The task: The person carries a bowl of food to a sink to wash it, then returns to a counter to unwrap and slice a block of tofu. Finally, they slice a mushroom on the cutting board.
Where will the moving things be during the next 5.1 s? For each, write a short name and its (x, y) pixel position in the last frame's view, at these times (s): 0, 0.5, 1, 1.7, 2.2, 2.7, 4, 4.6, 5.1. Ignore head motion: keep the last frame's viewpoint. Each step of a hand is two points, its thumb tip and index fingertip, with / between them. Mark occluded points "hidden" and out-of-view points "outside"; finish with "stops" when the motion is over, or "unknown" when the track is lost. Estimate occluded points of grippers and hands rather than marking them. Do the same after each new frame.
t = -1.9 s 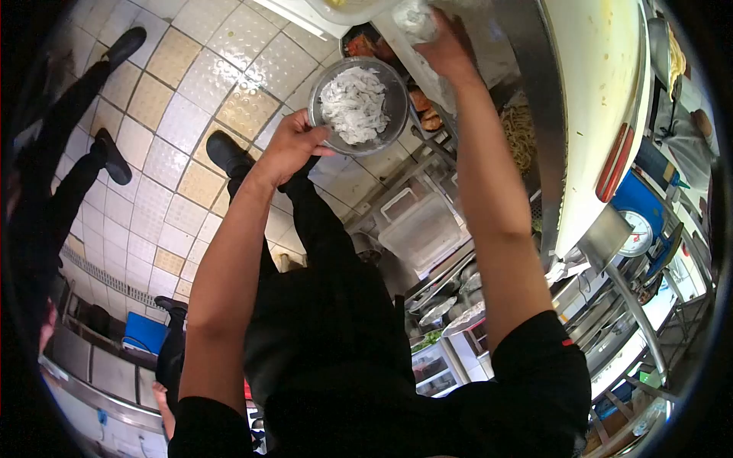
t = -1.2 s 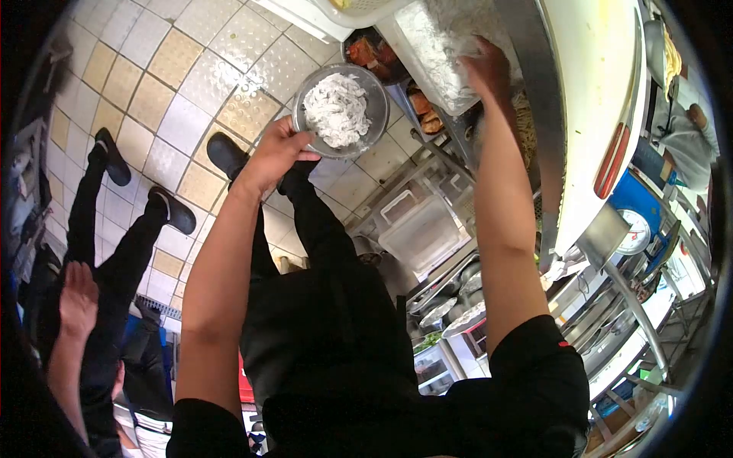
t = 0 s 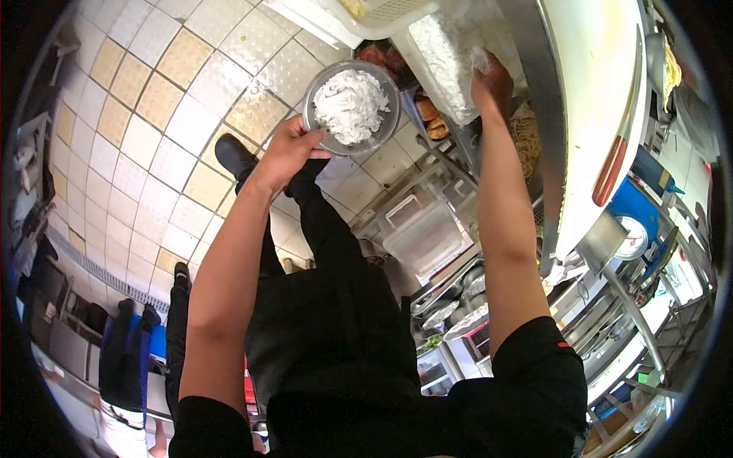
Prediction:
steel bowl for floured food: (352, 108) (355, 113) (389, 267) hidden hidden hidden hidden hidden hidden
small white floury wad: (480, 60) (441, 92) (563, 297) hidden hidden hidden hidden hidden (43, 271)
left hand: (326, 127)/(332, 121) (325, 137)/(330, 130) (305, 318)/(315, 277) unknown
right hand: (479, 66)/(487, 52) (427, 101)/(432, 77) (554, 302)/(574, 278) (445, 267)/(444, 262) (352, 170)/(347, 180) outside unknown

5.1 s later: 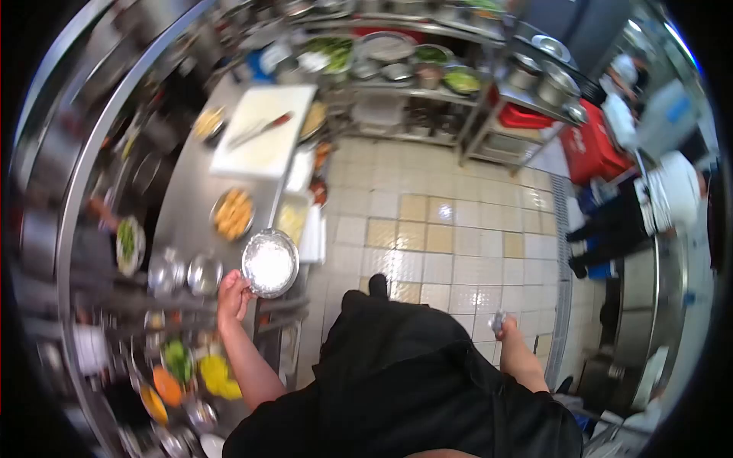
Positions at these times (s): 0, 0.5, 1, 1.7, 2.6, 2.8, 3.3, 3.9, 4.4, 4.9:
steel bowl for floured food: (270, 262) (454, 73) (470, 30) outside hidden hidden hidden hidden hidden hidden
empty shiny steel bowl: (576, 113) (576, 113) (576, 113) (576, 113) (571, 122) (593, 143) (622, 264) (625, 298) (616, 245) (596, 174)
small white floury wad: (498, 323) (535, 286) (562, 251) hidden (587, 288) (583, 312) (612, 323) (530, 253) (532, 250) (575, 281)
left hand: (246, 278)/(244, 276) (436, 76)/(435, 77) (458, 33)/(457, 33) outside (565, 126)/(560, 124) (586, 146)/(584, 145) (622, 253)/(619, 256) (626, 287)/(625, 290) (617, 235)/(616, 235) (592, 172)/(591, 173)
right hand: (500, 307)/(500, 310) (494, 335)/(489, 336) (568, 240)/(565, 240) (547, 246)/(546, 246) (592, 284)/(591, 285) (588, 311)/(588, 312) (616, 323)/(611, 329) (528, 266)/(529, 264) (533, 262)/(533, 263) (579, 286)/(576, 287)

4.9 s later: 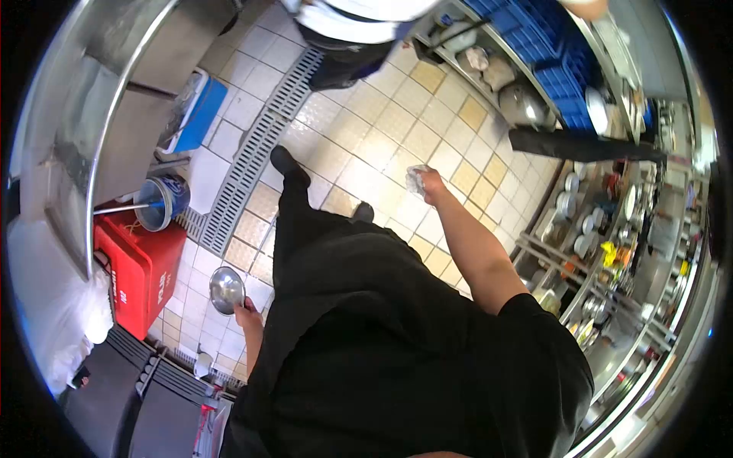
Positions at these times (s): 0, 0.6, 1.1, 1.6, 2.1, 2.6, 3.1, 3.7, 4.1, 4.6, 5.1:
empty shiny steel bowl: (227, 290) (123, 37) outside outside outside outside outside outside hidden outside outside
small white floury wad: (416, 180) (194, 20) outside outside outside hidden hidden hidden hidden hidden hidden
left hand: (235, 294)/(238, 294) (123, 70)/(128, 68) unknown
right hand: (411, 167)/(407, 164) (190, 17)/(193, 17) outside outside outside outside outside outside unknown

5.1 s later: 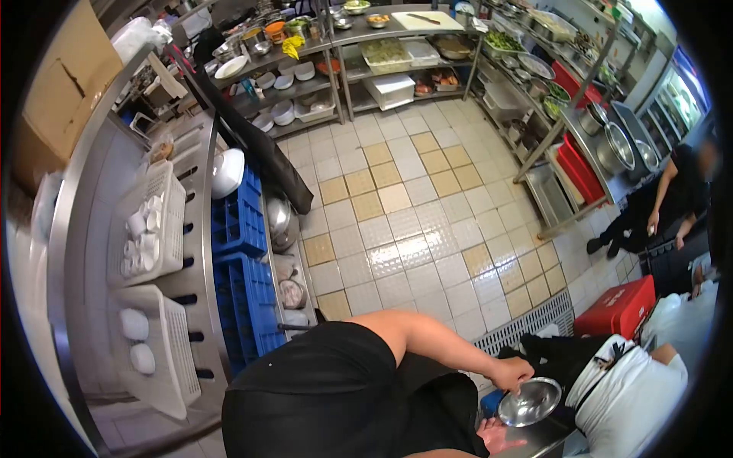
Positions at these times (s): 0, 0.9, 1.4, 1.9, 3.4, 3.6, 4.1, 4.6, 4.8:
empty shiny steel bowl: (529, 402) (332, 101) (311, 98) (340, 67) outside outside outside hidden hidden
small steel bowl: hidden (418, 2) (418, 2) hidden (417, 8) outside (351, 6) hidden hidden
left hand: (514, 393)/(515, 379) (328, 125)/(325, 122) (310, 120)/(303, 122) (335, 83)/(332, 84) (421, 9)/(416, 9) outside outside (457, 81)/(456, 81) (445, 91)/(440, 90)
right hand: (523, 427)/(509, 410) (465, 135)/(467, 133) (519, 135)/(523, 138) (465, 112)/(467, 114) (491, 73)/(491, 76) (506, 90)/(506, 91) (501, 85)/(501, 88) (463, 86)/(463, 88) (461, 96)/(460, 100)

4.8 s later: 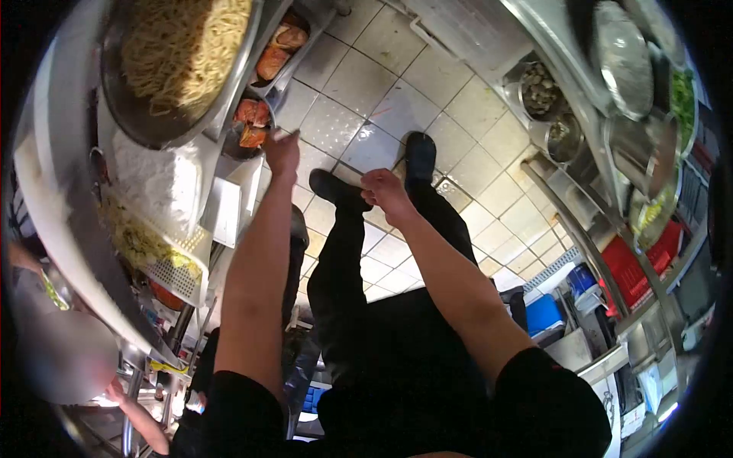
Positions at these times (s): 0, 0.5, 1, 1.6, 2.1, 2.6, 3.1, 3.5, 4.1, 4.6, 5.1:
cleaver with red handle: (66, 279) (66, 279) (66, 279) (66, 279) (58, 278) (67, 231) (47, 278) (38, 271) (54, 279) hidden (57, 357)
pale food block with browned top: hidden hidden (246, 74) (308, 320) (211, 416) (144, 414) (52, 287) (57, 294) (56, 309) (67, 327) (63, 328)
left hand: (297, 128)/(281, 124) (284, 63)/(265, 53) (247, 70)/(248, 66) (291, 327)/(308, 289) (199, 421)/(193, 397) (129, 412)/(127, 393) (42, 288)/(56, 273) (68, 321)/(63, 295) (73, 328)/(45, 302) (79, 336)/(53, 324) (82, 341)/(53, 327)
right hand: (362, 175)/(364, 176) (376, 159)/(375, 159) (378, 152)/(377, 155) (318, 274)/(314, 256) (80, 312)/(60, 292) (93, 290)/(138, 313) (192, 431)/(105, 410) (171, 408)/(81, 372) (145, 395)/(153, 375) unknown

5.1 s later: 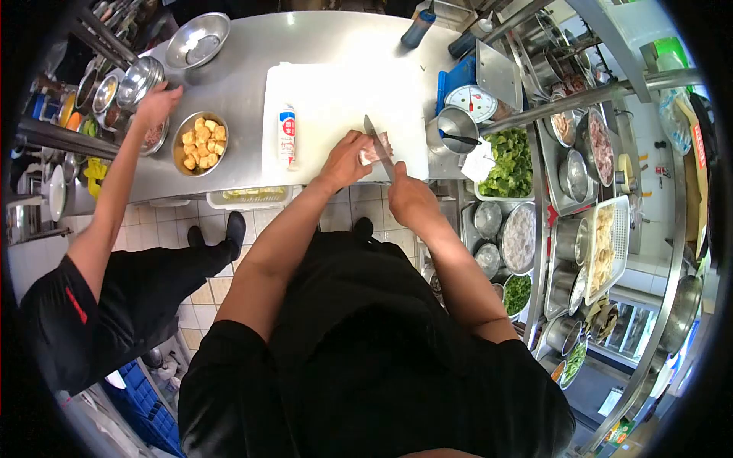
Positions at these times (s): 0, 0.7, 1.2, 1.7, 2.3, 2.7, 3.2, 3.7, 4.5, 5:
cleaver with red handle: (378, 147) (367, 134) (371, 134) (370, 146) (360, 138) (391, 130) (390, 143) (392, 151) (407, 120) (413, 124)
pale food block with browned top: (373, 150) (372, 145) (370, 149) (369, 150) (371, 147) (377, 149) (377, 152) (378, 149) (385, 153) (375, 134)
left hand: (368, 162)/(370, 138) (368, 160)/(369, 135) (362, 164)/(363, 141) (361, 165)/(363, 143) (361, 162)/(362, 142) (375, 160)/(378, 135) (379, 160)/(381, 139) (379, 160)/(382, 138) (384, 166)/(396, 137) (369, 114)/(378, 120)
right hand: (398, 182)/(401, 170) (387, 176)/(388, 164) (388, 173)/(394, 165) (390, 186)/(392, 172) (374, 179)/(379, 168) (402, 166)/(409, 162) (405, 179)/(407, 171) (405, 186)/(407, 178) (424, 151)/(428, 143) (466, 131)/(463, 133)

